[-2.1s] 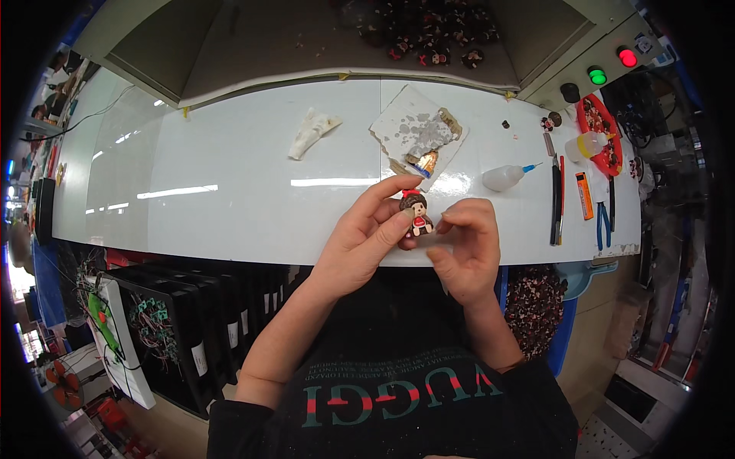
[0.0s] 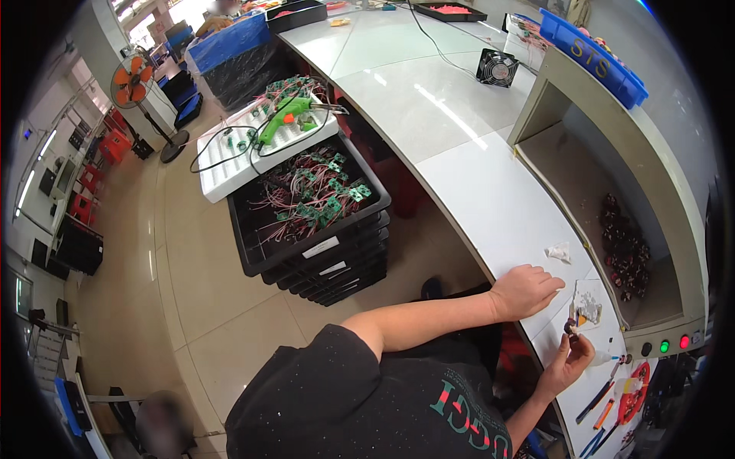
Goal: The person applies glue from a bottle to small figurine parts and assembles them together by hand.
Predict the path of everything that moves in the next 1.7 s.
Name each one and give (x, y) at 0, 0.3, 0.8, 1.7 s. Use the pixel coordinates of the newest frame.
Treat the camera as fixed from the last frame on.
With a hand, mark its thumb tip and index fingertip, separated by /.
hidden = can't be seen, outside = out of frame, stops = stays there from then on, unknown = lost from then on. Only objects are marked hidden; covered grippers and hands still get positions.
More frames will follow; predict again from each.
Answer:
small brown and red doll figurine: (571, 328) (578, 321) (592, 319) hidden
left hand: (552, 294)/(556, 286) (560, 285)/(567, 276) (565, 276)/(570, 266) (588, 248)/(598, 239)
right hand: (566, 340)/(578, 337) (574, 333)/(587, 329) (583, 323)/(594, 319) (553, 415)/(557, 414)

